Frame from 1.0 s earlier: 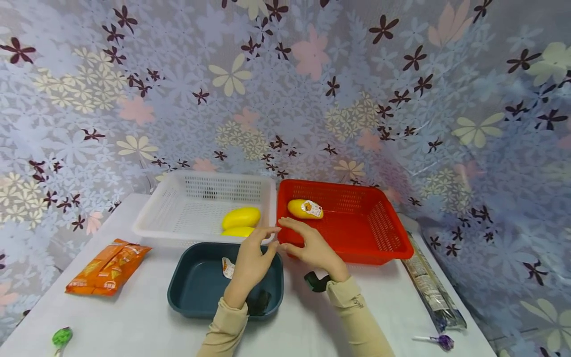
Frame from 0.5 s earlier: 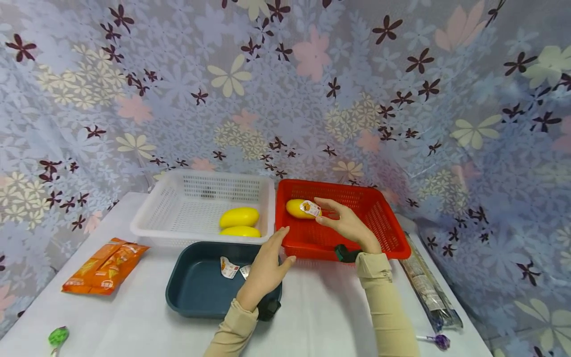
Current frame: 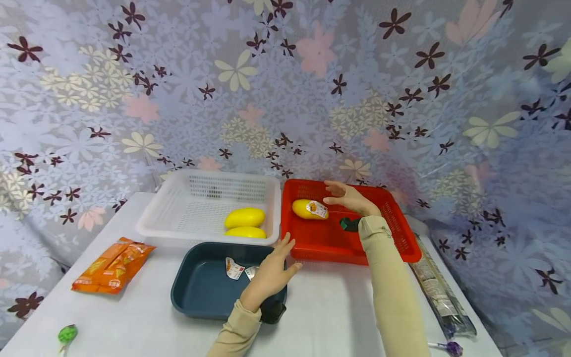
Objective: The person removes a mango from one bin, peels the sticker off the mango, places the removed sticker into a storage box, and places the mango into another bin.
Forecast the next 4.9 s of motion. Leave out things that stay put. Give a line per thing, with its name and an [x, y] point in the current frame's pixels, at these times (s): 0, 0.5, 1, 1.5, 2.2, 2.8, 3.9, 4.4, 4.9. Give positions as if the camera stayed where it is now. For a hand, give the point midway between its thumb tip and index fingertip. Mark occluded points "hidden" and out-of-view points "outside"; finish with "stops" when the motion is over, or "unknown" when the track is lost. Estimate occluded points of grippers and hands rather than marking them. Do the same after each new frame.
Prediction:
yellow mango: [310, 209] [308, 208] [308, 209] [312, 206] [313, 209] [319, 238] [321, 283] [316, 291] [319, 292]
white and orange fruit sticker: [317, 209] [316, 207] [317, 207] [322, 204] [324, 206] [335, 237] [332, 282] [325, 289] [326, 290]
right hand: [331, 191] [320, 201] [316, 209] [321, 208] [322, 211] [328, 240] [331, 281] [328, 285] [328, 286]

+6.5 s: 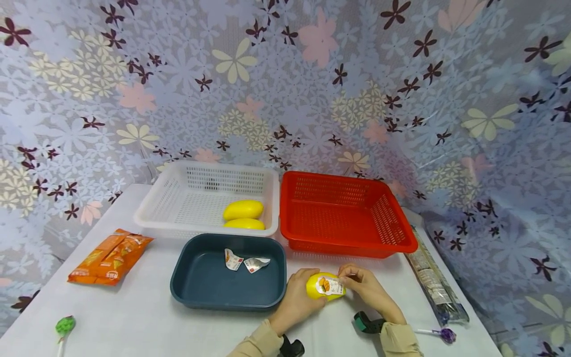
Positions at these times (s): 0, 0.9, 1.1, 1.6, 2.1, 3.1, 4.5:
yellow mango: [326, 287] [326, 288] [326, 286] [325, 288] [325, 290] [326, 299] [306, 335]
white and orange fruit sticker: [330, 287] [291, 279] [278, 276] [258, 277] [269, 268] [269, 275] [266, 290]
left hand: [329, 283] [330, 285] [331, 283] [329, 284] [329, 288] [330, 297] [315, 329]
right hand: [345, 279] [302, 269] [289, 265] [268, 264] [279, 256] [278, 263] [267, 282]

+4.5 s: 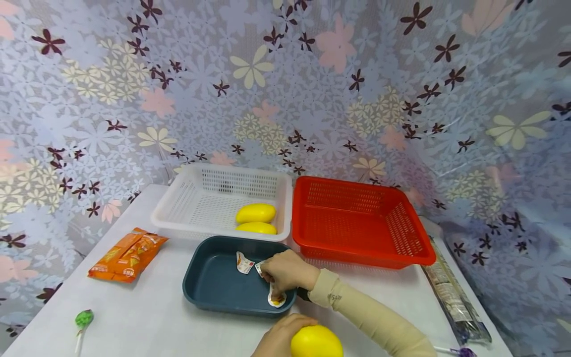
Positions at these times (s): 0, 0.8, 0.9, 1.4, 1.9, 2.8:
yellow mango: [317, 344] [317, 345] [316, 345] [317, 347] [313, 343] [238, 184]
left hand: [325, 338] [325, 336] [325, 337] [325, 342] [320, 335] [245, 182]
right hand: [278, 287] [282, 255] [285, 251] [286, 246] stops

